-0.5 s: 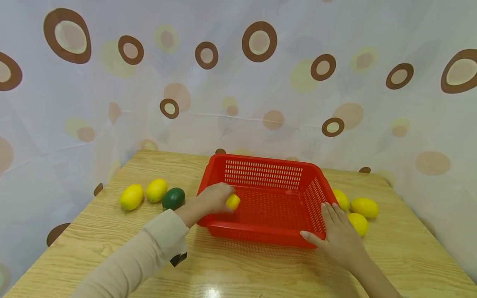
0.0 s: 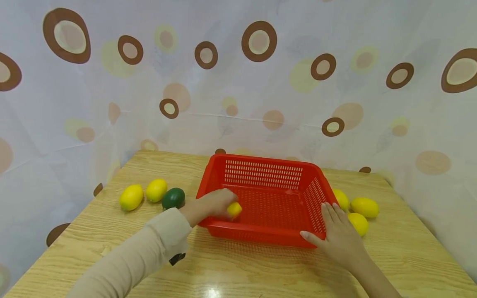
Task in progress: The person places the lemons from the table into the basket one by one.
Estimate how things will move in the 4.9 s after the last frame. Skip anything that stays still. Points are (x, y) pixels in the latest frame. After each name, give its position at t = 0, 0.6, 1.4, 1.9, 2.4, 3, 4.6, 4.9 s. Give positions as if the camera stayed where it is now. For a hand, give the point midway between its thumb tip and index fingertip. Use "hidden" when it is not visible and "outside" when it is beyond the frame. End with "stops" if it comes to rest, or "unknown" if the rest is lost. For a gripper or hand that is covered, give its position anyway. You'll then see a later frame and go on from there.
yellow lemon: (233, 209) (231, 214) (223, 213) stops
left hand: (240, 210) (241, 211) (238, 194) (231, 186) (222, 178) (211, 176) (192, 197) (191, 197)

